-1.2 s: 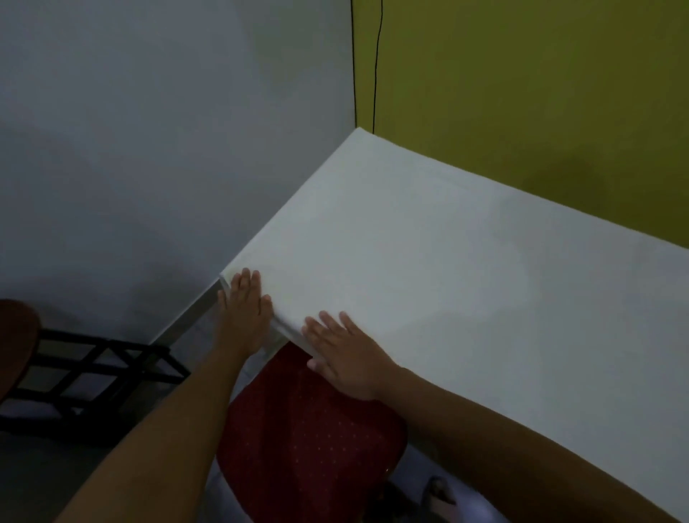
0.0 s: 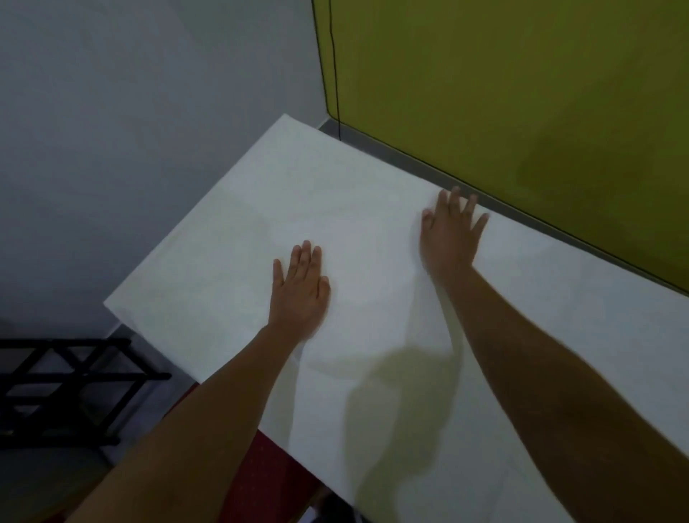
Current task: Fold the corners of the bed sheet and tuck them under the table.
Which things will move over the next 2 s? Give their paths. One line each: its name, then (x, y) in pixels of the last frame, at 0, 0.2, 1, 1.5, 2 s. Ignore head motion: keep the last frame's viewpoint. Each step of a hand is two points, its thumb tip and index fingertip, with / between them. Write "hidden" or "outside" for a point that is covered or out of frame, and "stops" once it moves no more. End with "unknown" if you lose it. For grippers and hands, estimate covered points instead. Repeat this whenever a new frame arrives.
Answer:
white bed sheet: (576, 399) (562, 426) (488, 414) (491, 441) (553, 518)
left hand: (320, 276)/(313, 245) (365, 307)/(363, 272) (436, 438)/(445, 394) (395, 426)/(398, 381) (206, 341)/(191, 310)
right hand: (431, 212)/(447, 196) (442, 272)/(461, 251) (535, 509)/(574, 488) outside (348, 469)/(387, 435)

